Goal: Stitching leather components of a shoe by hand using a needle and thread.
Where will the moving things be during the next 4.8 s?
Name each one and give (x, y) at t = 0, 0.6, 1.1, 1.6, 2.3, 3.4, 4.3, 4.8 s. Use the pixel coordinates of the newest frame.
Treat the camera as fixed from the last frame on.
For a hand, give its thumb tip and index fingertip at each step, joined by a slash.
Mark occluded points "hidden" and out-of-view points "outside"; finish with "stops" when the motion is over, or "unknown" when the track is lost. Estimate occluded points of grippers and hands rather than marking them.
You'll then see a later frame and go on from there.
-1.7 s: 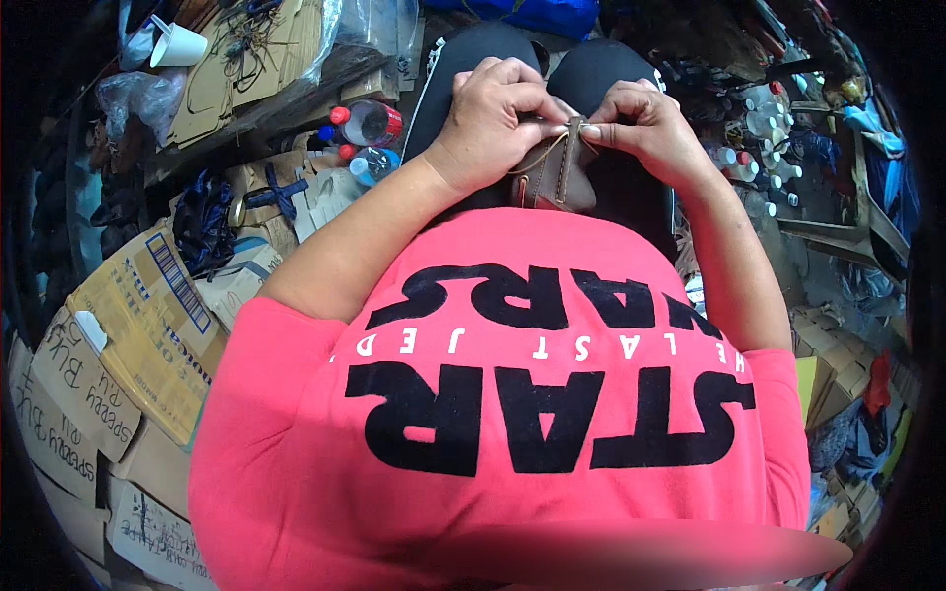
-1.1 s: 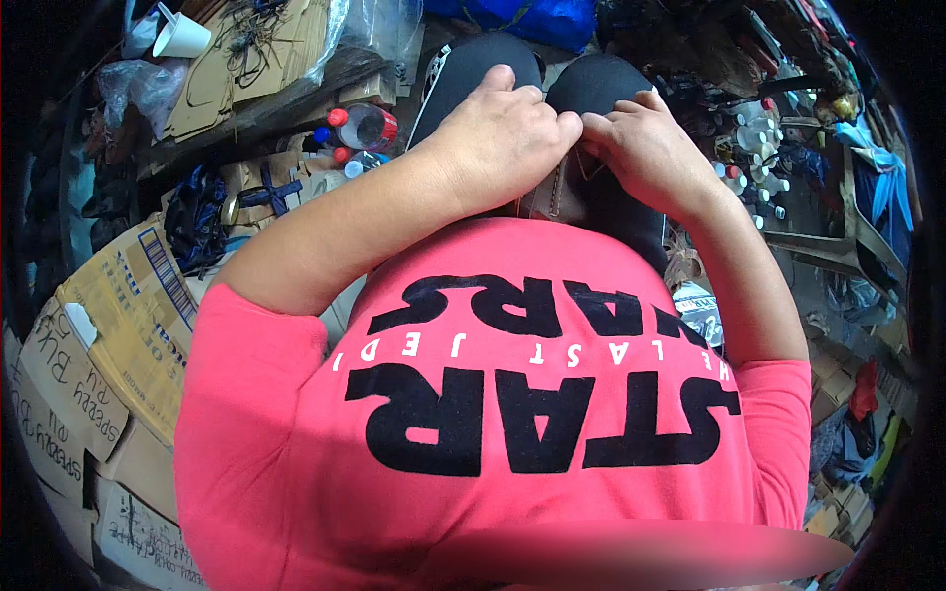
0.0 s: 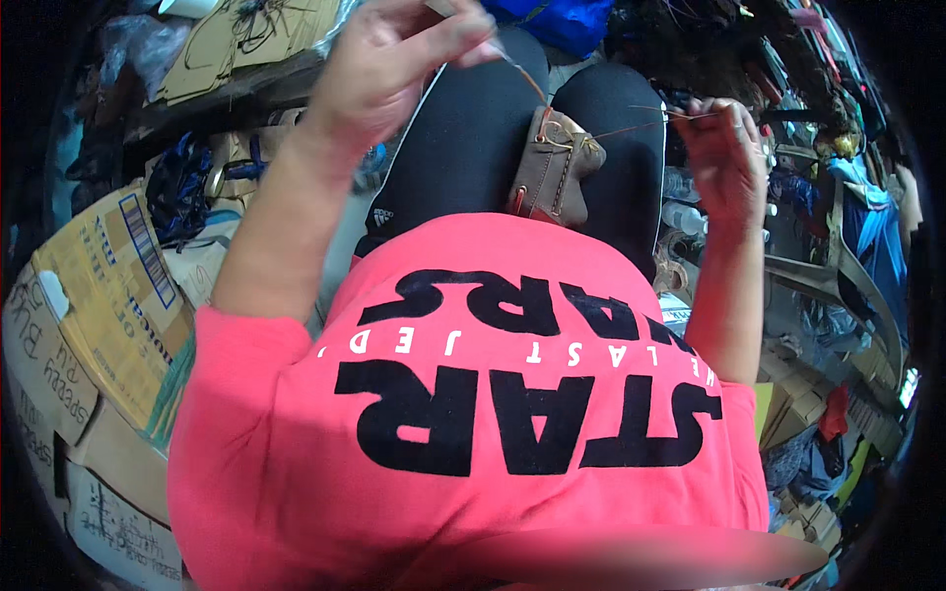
brown leather shoe upper with eyelets: (556, 170) (556, 170) (556, 170) (553, 174) (558, 176) hidden (576, 217) (560, 179)
tan stitching thread with needles: (599, 134) (572, 133) (636, 104) (551, 105) (579, 139) (546, 92) (523, 101) (579, 118)
left hand: (465, 35)/(472, 35) (370, 30)/(385, 30) (637, 82)/(646, 59) outside (539, 125)/(551, 120) (600, 195)/(601, 184) (610, 217)/(606, 206) (545, 139)/(549, 132)
right hand: (733, 115)/(719, 106) (756, 158)/(748, 148) (675, 91)/(674, 64) (569, 139)/(570, 124) (597, 174)/(600, 169) (678, 153)/(677, 124) (594, 173)/(602, 130) (595, 172)/(611, 145)

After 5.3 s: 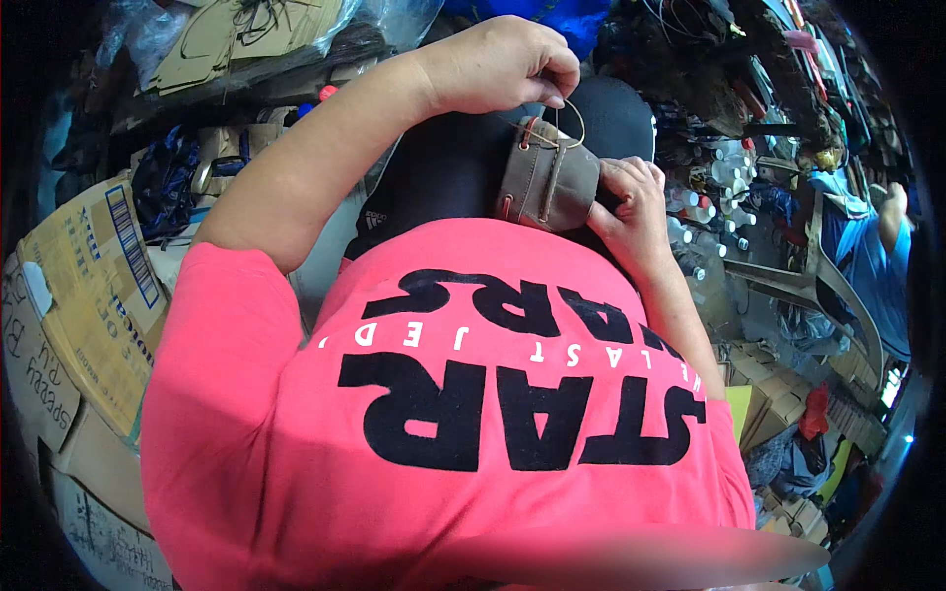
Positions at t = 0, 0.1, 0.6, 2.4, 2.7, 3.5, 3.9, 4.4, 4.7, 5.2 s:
brown leather shoe upper with eyelets: (550, 177) (548, 176) (547, 183) (571, 182) (563, 182) (569, 186) (560, 195) (553, 187) (552, 186) (569, 184)
tan stitching thread with needles: (572, 126) (570, 124) (573, 127) (539, 100) (515, 74) (554, 148) (642, 156) (619, 156) (611, 156) (615, 187)
left hand: (549, 96)/(553, 86) (542, 101)/(548, 90) (543, 142)/(542, 128) (405, 4)/outside outside (533, 140)/(544, 135) (553, 149)/(556, 149) (542, 150)/(551, 139) (546, 158)/(555, 129) (551, 214)/(567, 144)
right hand: (583, 202)/(588, 171) (583, 201)/(587, 170) (579, 192)/(585, 168) (647, 190)/(646, 185) (588, 193)/(596, 192) (589, 195)/(597, 194) (589, 194)/(601, 195) (585, 197)/(591, 176) (582, 191)/(586, 173) (645, 226)/(637, 215)

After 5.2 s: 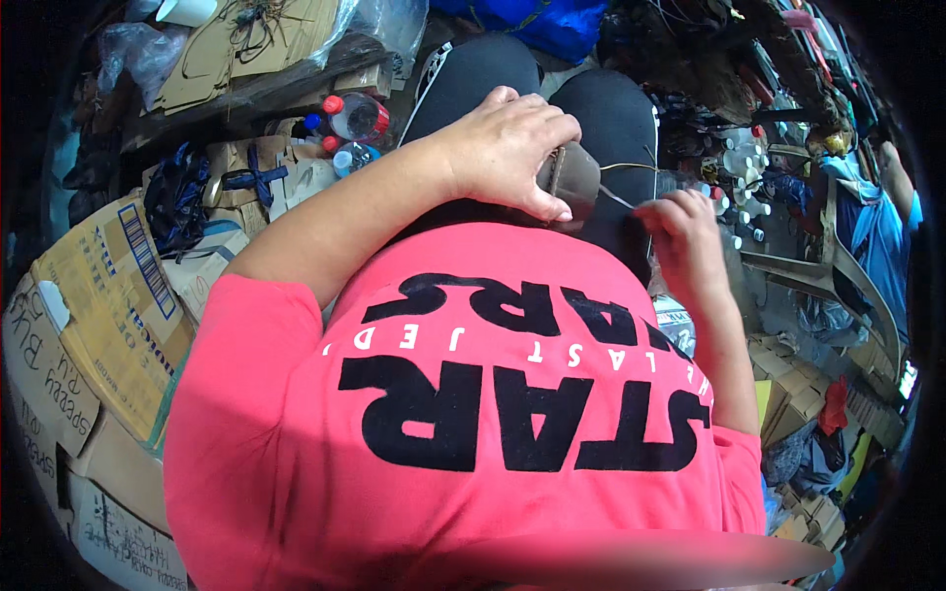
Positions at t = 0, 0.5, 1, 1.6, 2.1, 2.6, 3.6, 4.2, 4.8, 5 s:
brown leather shoe upper with eyelets: (569, 183) (574, 183) (562, 191) (562, 191) (562, 191) (562, 191) (561, 151) (515, 145) (554, 158) (554, 158)
tan stitching thread with needles: (621, 183) (625, 171) (645, 194) (671, 170) (664, 165) (672, 139) hidden (551, 144) (636, 148) (631, 140)
left hand: (556, 213)/(569, 142) (560, 207)/(562, 148) (650, 174)/(625, 159) (730, 129)/(716, 116) (642, 170)/(637, 166) (654, 55)/(658, 70) outside (600, 115)/(616, 84) (667, 66)/(662, 86) (754, 86)/(748, 92)
right hand: (653, 221)/(644, 211) (730, 143)/(712, 156) (724, 224)/(722, 192) (727, 172)/(708, 151) (685, 171)/(690, 159) (718, 177)/(691, 162) (552, 153)/(564, 160) (550, 154)/(559, 161) (699, 158)/(685, 125) (670, 136)/(664, 116)

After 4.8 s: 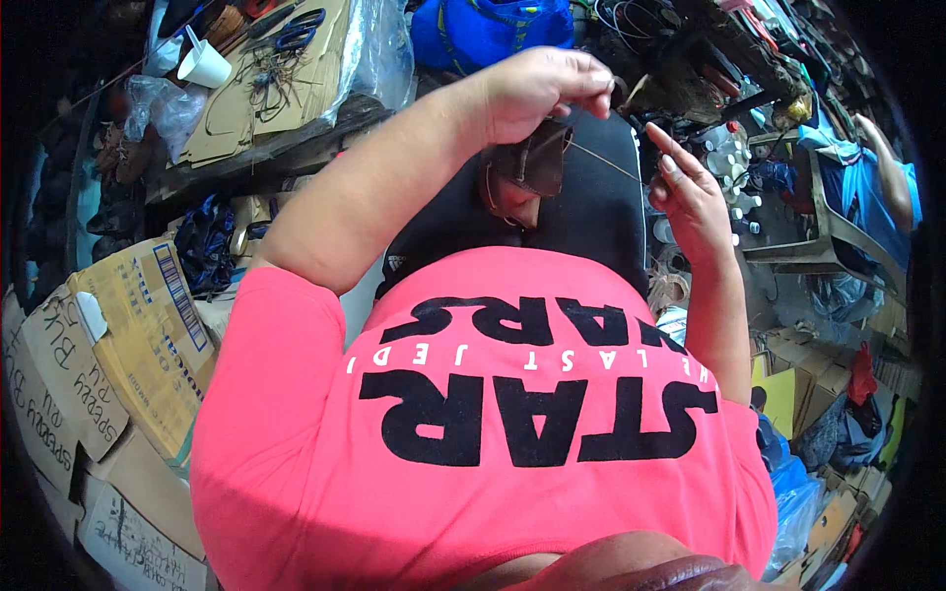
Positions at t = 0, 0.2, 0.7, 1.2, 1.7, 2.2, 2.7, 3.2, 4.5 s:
brown leather shoe upper with eyelets: (525, 174) (525, 174) (525, 174) (525, 174) (519, 148) (500, 131) (536, 163) stops
tan stitching thread with needles: (606, 160) (601, 153) (632, 145) (640, 80) (530, 83) (421, 49) (631, 116) (604, 94) (499, 133)
left hand: (613, 80)/(614, 99) (684, 74)/(685, 82) (616, 140)/(612, 137) (626, 48)/(641, 57) outside outside (612, 60)/(633, 61) (583, 96)/(580, 124) (290, 29)/(286, 26)
right hand: (664, 156)/(648, 131) (635, 143)/(628, 127) (692, 132)/(675, 120) (652, 100)/(654, 87) (645, 79)/(626, 99) (559, 126)/(556, 151) (631, 145)/(600, 169) (738, 91)/(709, 76) (630, 125)/(628, 125)

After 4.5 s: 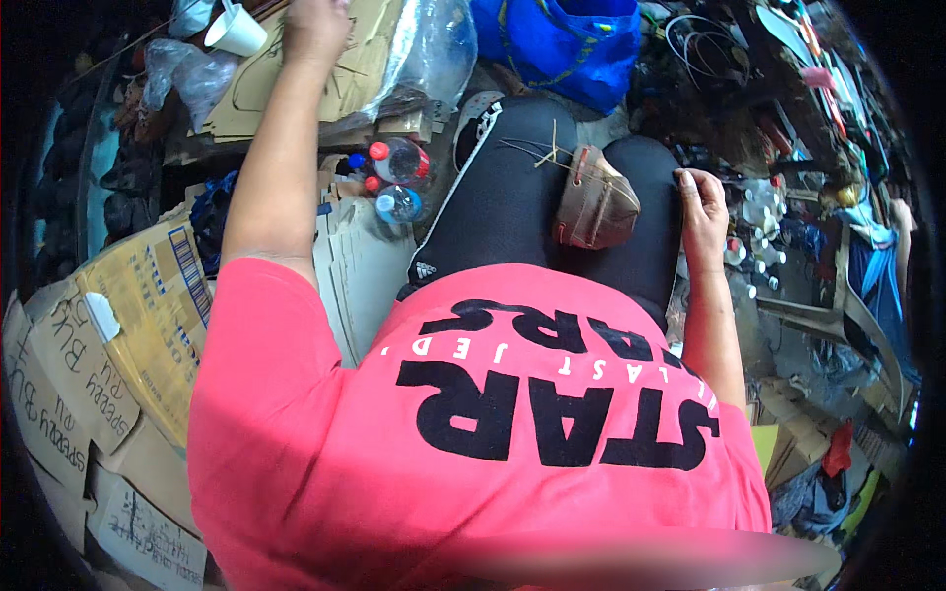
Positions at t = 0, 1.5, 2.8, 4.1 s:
tan stitching thread with needles: (547, 152) (605, 195) hidden hidden
blue-handled scissors: hidden (680, 270) (698, 215) outside
left hand: (337, 2)/outside (631, 189)/(620, 180) outside (304, 52)/(286, 40)
right hand: (683, 176)/(680, 173) (675, 329)/(703, 250) (688, 269)/(712, 208) outside

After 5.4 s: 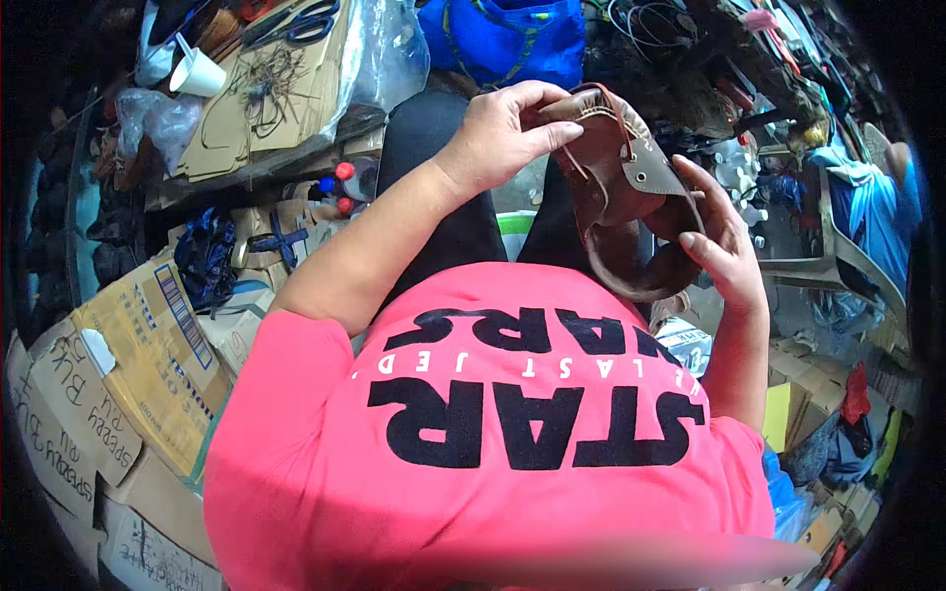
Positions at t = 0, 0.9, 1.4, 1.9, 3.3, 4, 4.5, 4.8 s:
brown leather shoe upper with eyelets: (628, 192) (729, 251) (683, 311) (644, 308) hidden hidden hidden hidden
curled brown leather shoe upper: hidden hidden hidden hidden (539, 108) (508, 127) (536, 132) (578, 81)
left hand: (571, 135)/(570, 106) (566, 144)/(574, 111) (548, 145)/(557, 123) (571, 142)/(583, 120) (559, 71)/(553, 65) (515, 152)/(517, 136) (568, 136)/(560, 131) (531, 39)/(558, 47)
right hand: (689, 230)/(677, 160) (756, 253)/(754, 233) (693, 320)/(700, 310) (656, 329)/(665, 323) (670, 289)/(671, 296) (670, 184)/(678, 164) (675, 180)/(683, 164) (655, 181)/(700, 142)

